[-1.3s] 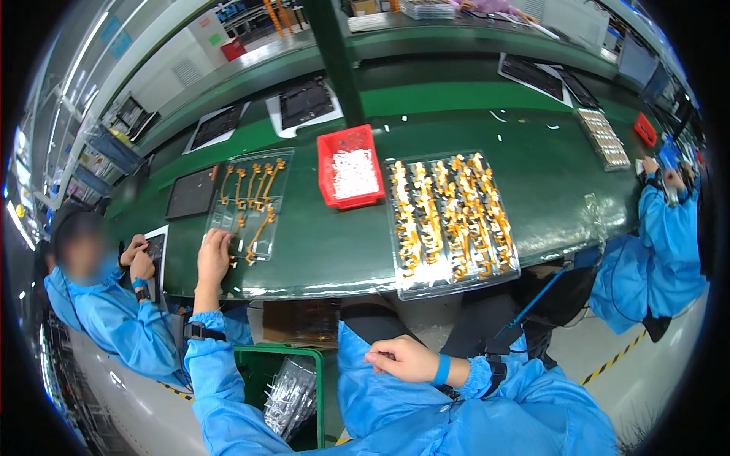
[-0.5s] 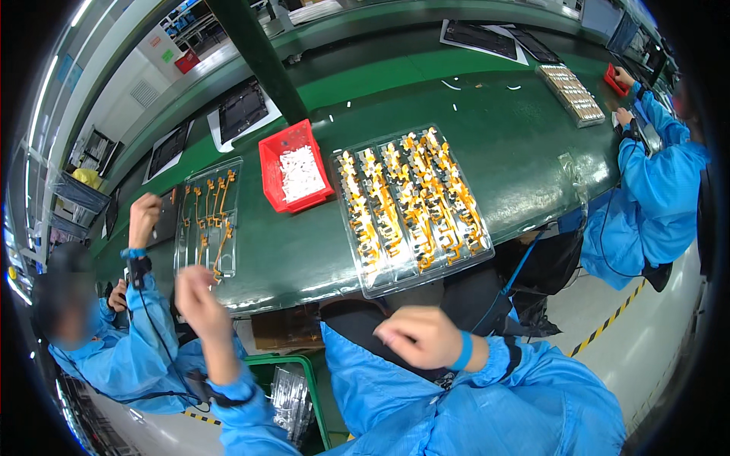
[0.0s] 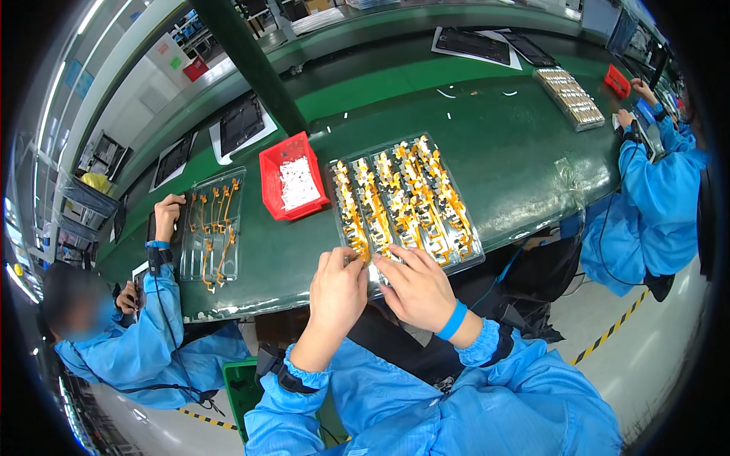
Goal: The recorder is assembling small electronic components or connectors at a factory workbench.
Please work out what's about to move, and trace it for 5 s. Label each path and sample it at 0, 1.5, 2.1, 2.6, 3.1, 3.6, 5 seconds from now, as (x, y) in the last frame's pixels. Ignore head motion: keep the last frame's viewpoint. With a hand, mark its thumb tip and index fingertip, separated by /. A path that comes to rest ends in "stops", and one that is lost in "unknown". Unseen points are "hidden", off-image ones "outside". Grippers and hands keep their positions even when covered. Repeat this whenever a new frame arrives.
orange flex cable: (358, 243) (310, 326) (319, 387) (326, 390) (332, 395) (338, 394) (340, 379)
long white backing strip: hidden (318, 323) (304, 390) hidden hidden hidden hidden
left hand: (363, 274)/(361, 264) (291, 329)/(296, 315) (275, 397)/(278, 388) (319, 396)/(312, 387) (333, 393)/(328, 391) (337, 392)/(328, 391) (344, 388)/(334, 389)
right hand: (386, 287)/(380, 261) (377, 314)/(353, 312) (343, 374)/(331, 373) (336, 387)/(322, 376) (337, 393)/(322, 382) (341, 387)/(330, 379) (341, 381)/(337, 375)

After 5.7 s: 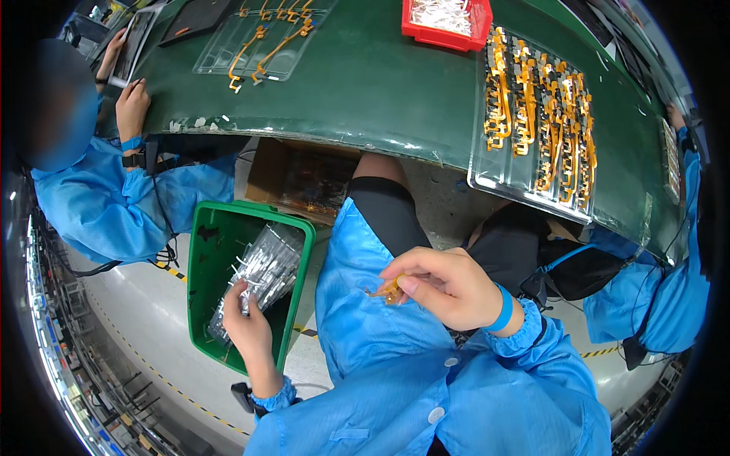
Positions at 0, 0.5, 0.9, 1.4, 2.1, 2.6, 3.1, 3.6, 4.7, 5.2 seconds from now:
orange flex cable: (389, 291) (397, 303) (417, 307) (410, 273) (409, 287) (401, 296) (401, 290) (413, 299) (410, 290) (404, 293)
long white backing strip: hidden (375, 308) (413, 307) (301, 302) (220, 290) hidden hidden hidden hidden hidden
left hand: (252, 296)/(243, 284) (358, 301)/(365, 306) (399, 301)/(400, 305) (410, 298)/(408, 281) (225, 302)/(220, 295) (266, 276)/(264, 267) (355, 294)/(377, 288) (408, 299)/(409, 297) (237, 290)/(233, 279) (386, 300)/(396, 289)
right hand: (404, 282)/(386, 276) (419, 295)/(409, 289) (440, 309)/(428, 306) (425, 296)/(417, 289) (425, 292)/(415, 291) (420, 303)/(410, 301) (442, 303)/(433, 300) (426, 303)/(421, 299) (429, 297)/(421, 296) (420, 299)/(412, 297)

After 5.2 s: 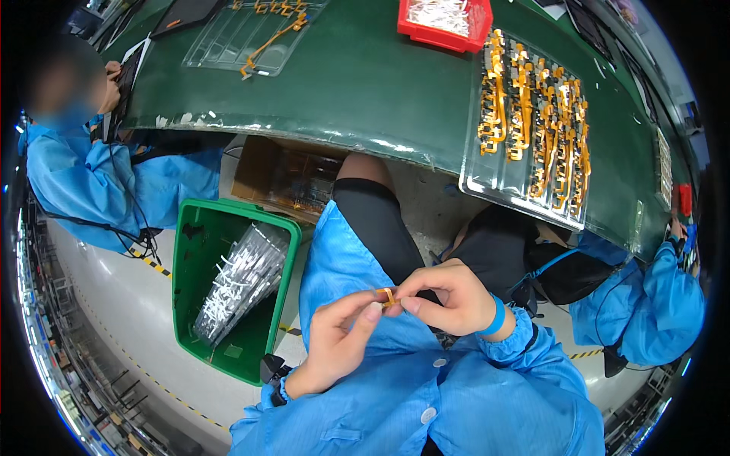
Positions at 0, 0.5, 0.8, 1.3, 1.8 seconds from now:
orange flex cable: (390, 299) (410, 285) (409, 289) stops
left hand: (372, 306)/(382, 294) (397, 292)/(405, 286) stops
right hand: (406, 306)/(399, 303) (413, 300)/(409, 295) (413, 303)/(410, 305) (414, 307)/(412, 311) (416, 310)/(410, 297)

